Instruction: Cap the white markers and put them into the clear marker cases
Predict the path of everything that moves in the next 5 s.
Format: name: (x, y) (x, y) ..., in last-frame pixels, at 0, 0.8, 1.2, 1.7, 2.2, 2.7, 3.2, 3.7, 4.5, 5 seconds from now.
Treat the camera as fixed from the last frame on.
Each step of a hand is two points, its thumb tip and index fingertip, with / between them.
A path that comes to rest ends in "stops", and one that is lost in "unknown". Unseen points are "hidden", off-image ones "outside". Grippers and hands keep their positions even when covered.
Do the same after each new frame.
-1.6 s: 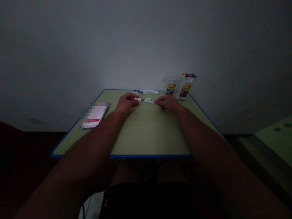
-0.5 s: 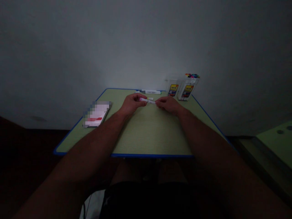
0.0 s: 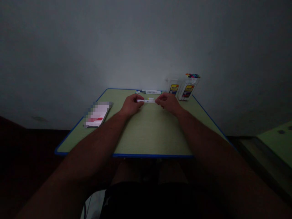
left hand: (144, 103)/(143, 100) (141, 104)/(142, 101) (141, 103)/(141, 101) (143, 102)/(142, 99) (144, 103)/(143, 99) (145, 102)/(144, 99) (144, 101)/(143, 98) (142, 99)/(140, 96) (140, 94)/(146, 96) (141, 97)/(146, 97)
right hand: (155, 101)/(158, 101) (152, 102)/(152, 98) (155, 101)/(155, 98) (157, 102)/(156, 100) (156, 104)/(155, 102) (157, 104)/(155, 101) (158, 104)/(156, 100) (158, 101)/(158, 100) (157, 104)/(156, 103) (157, 104)/(157, 102)

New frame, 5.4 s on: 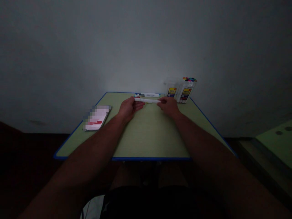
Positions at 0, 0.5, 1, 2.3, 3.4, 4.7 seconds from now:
white marker with pink ends: (149, 101) (147, 101) (145, 101) (147, 102) (142, 102) (148, 101)
left hand: (135, 97)/(140, 98) (135, 102)/(137, 101) (136, 102)/(137, 101) (145, 105)/(142, 100) (143, 105)/(141, 102) (142, 105)/(140, 103)
right hand: (158, 103)/(157, 101) (154, 102)/(155, 98) (152, 102)/(154, 99) (157, 107)/(155, 105) (155, 102)/(155, 105) (159, 98)/(160, 98)

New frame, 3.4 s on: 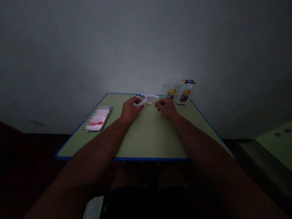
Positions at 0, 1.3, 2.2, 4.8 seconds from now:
white marker with pink ends: (142, 103) (149, 102) (153, 99) hidden
left hand: (143, 106)/(142, 103) (142, 106)/(141, 104) (142, 105)/(142, 102) (143, 111)/(144, 109)
right hand: (155, 103)/(155, 106) (159, 99)/(160, 99) (164, 93)/(166, 94) (172, 81)/(171, 79)

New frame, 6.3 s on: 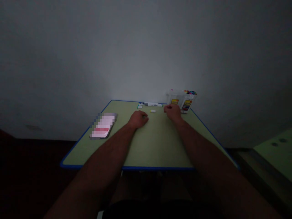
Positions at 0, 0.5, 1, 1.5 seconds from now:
right hand: (166, 108)/(164, 109) (163, 115)/(161, 114) (162, 115)/(160, 114) (158, 112)/(156, 111)

